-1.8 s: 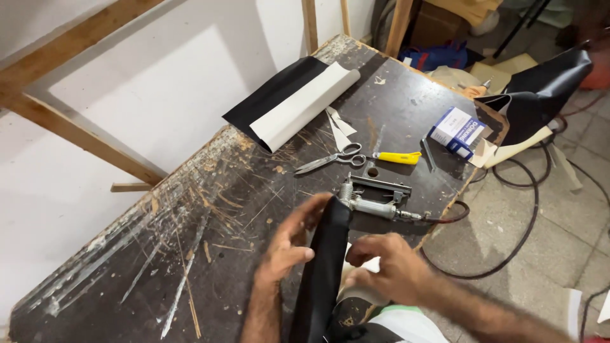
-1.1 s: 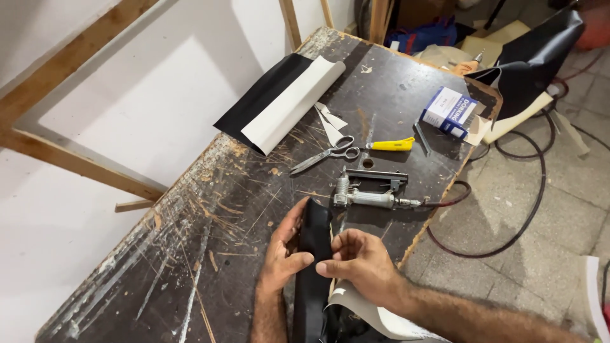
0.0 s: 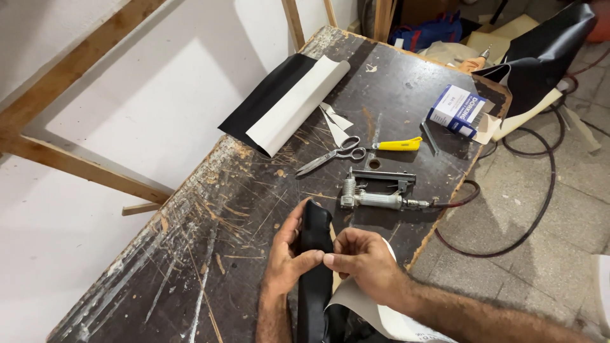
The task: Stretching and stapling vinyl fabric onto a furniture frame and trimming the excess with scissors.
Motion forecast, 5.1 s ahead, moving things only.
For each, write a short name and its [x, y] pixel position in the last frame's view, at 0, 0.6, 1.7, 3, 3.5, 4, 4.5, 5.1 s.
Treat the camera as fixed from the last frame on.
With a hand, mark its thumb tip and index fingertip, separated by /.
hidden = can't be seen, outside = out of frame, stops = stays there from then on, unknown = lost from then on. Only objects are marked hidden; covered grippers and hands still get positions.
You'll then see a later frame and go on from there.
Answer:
black vinyl-covered wooden panel: [315, 284] [315, 282] [327, 241] [327, 258] [328, 256] [329, 259] [323, 261] [341, 260]
pneumatic staple gun: [376, 191] [376, 191] [376, 191] [377, 238] [376, 242] [390, 189] [403, 175] [403, 175]
left hand: [322, 252]/[309, 199] [320, 255]/[310, 202] [326, 244]/[301, 187] [326, 248]/[295, 190] [330, 250]/[292, 190] [324, 255]/[293, 195] [324, 230]/[304, 190] [347, 223]/[339, 190]
right hand: [323, 258]/[340, 259] [324, 258]/[346, 260] [329, 228]/[333, 229] [384, 268]/[379, 269] [381, 274]/[374, 270] [378, 224]/[371, 184] [357, 227]/[353, 222] [360, 183]/[353, 196]

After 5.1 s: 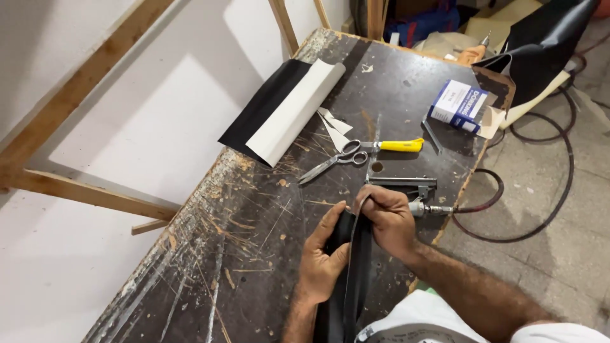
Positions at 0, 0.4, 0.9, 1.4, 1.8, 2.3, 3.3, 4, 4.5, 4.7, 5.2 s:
black vinyl-covered wooden panel: [349, 281] [344, 274] [339, 276] [345, 268] [341, 249] [355, 265] [318, 274] [326, 280] [320, 285] [319, 287] [326, 302]
pneumatic staple gun: [408, 193] [408, 193] [408, 193] [408, 193] [408, 193] [408, 193] [394, 192] [386, 205] [388, 206] [404, 202] [324, 296]
left hand: [354, 242]/[342, 206] [334, 242]/[329, 254] [333, 235]/[328, 254] [344, 242]/[336, 254] [367, 253]/[347, 251] [341, 233]/[341, 252] [312, 229]/[318, 213] [324, 232]/[331, 205] [320, 232]/[330, 208] [314, 231]/[321, 207] [326, 226]/[332, 204]
right hand: [364, 200]/[357, 213] [337, 201]/[355, 215] [343, 207]/[347, 215] [342, 224]/[337, 218] [346, 222]/[347, 222] [344, 219]/[351, 216] [390, 226]/[381, 186] [413, 213]/[427, 219] [428, 212]/[415, 209] [430, 213]/[418, 203] [348, 271]/[330, 275]

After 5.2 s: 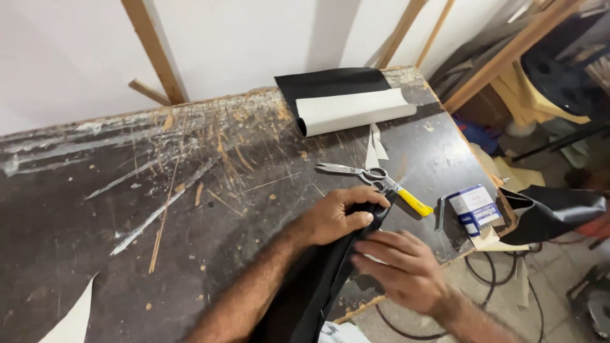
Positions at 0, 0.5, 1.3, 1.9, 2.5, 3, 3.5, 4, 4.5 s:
black vinyl-covered wooden panel: [319, 276] [322, 287] [334, 253] [329, 266] [334, 246] [352, 252] [345, 263] [336, 280] [330, 284]
pneumatic staple gun: [376, 259] [376, 259] [376, 259] [384, 255] [387, 253] [477, 282] [449, 266] [422, 293] [419, 320]
left hand: [370, 217]/[386, 205] [367, 212]/[372, 183] [345, 288]/[330, 292] [331, 270]/[339, 260] [332, 265]/[353, 253] [345, 276]/[371, 261] [344, 278]/[341, 252] [329, 256]/[351, 221] [325, 257]/[344, 226]
right hand: [369, 266]/[354, 258] [362, 248]/[352, 265] [357, 262]/[359, 258] [347, 244]/[333, 237] [366, 258]/[366, 252] [453, 282]/[439, 249] [472, 294]/[460, 252] [439, 314]/[422, 283] [434, 328]/[418, 308]

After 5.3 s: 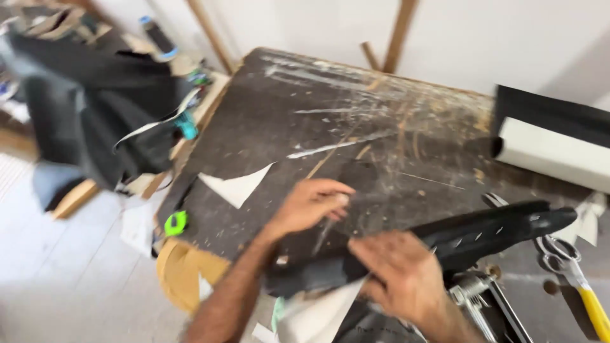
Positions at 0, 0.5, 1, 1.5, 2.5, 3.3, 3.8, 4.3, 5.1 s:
black vinyl-covered wooden panel: [419, 250] [401, 225] [405, 233] [415, 235] [418, 225] [431, 229] [415, 225] [390, 239] [371, 248]
pneumatic staple gun: [481, 310] [481, 310] [481, 310] [481, 310] [481, 310] [481, 310] [481, 310] [461, 314] [409, 270]
left hand: [345, 199]/[353, 193] [290, 275]/[307, 263] [283, 235]/[279, 231] [265, 227]/[268, 231] [287, 263]/[285, 264] [294, 261]/[294, 274] [291, 242]/[284, 240] [289, 249]/[291, 253] [287, 254]/[289, 251]
right hand: [355, 278]/[353, 245] [344, 211]/[328, 189] [322, 236]/[338, 198] [322, 244]/[351, 206] [315, 257]/[319, 257] [312, 260]/[324, 263] unknown

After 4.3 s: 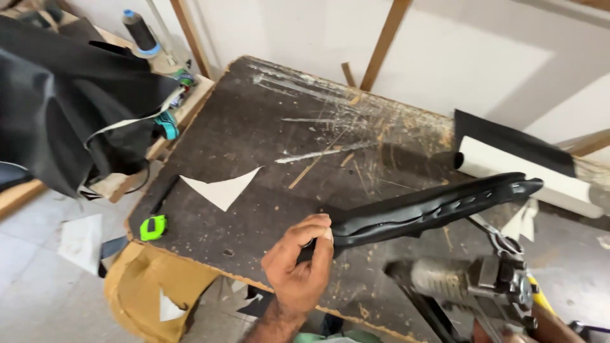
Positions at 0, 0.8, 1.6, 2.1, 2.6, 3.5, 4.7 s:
black vinyl-covered wooden panel: [419, 214] [408, 221] [418, 204] [426, 200] [421, 197] [409, 238] [406, 283]
pneumatic staple gun: [462, 291] [417, 254] [431, 288] [431, 288] [431, 288] [433, 297] outside
left hand: [322, 231]/[325, 234] [321, 235]/[324, 232] [313, 199]/[320, 195] [348, 210]/[337, 212] [339, 202]/[325, 206] [364, 315]/[359, 251] [369, 342]/[393, 292]
right hand: [443, 326]/[468, 304] [452, 291]/[476, 315] [392, 268]/[393, 256] [378, 200]/[372, 204] [359, 196]/[367, 201] [403, 303]/[415, 293] outside

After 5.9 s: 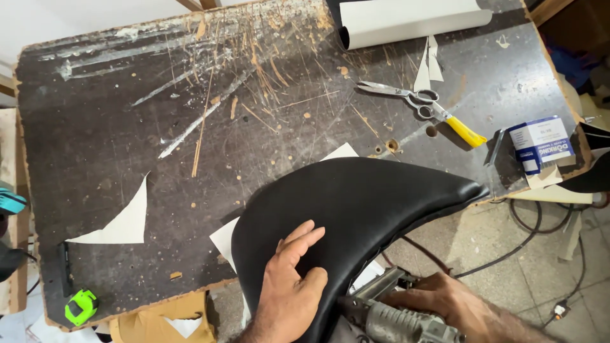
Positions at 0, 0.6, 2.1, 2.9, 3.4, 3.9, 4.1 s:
black vinyl-covered wooden panel: [334, 219] [332, 219] [349, 210] [256, 192] [254, 190] [259, 177] [258, 178]
pneumatic staple gun: [396, 314] [393, 315] [410, 164] [409, 180] stops
left hand: [313, 272]/[325, 231] [306, 271]/[311, 231] [299, 265]/[300, 232] [159, 257]/[186, 235] [219, 265]/[205, 258] [254, 253]/[234, 236] [264, 261]/[242, 243]
right hand: [423, 330]/[379, 299] [410, 335]/[369, 298] [396, 213]/[397, 199] [306, 134]/[314, 99] [344, 191]/[354, 190] [309, 202]/[315, 199] [310, 196]/[319, 195]

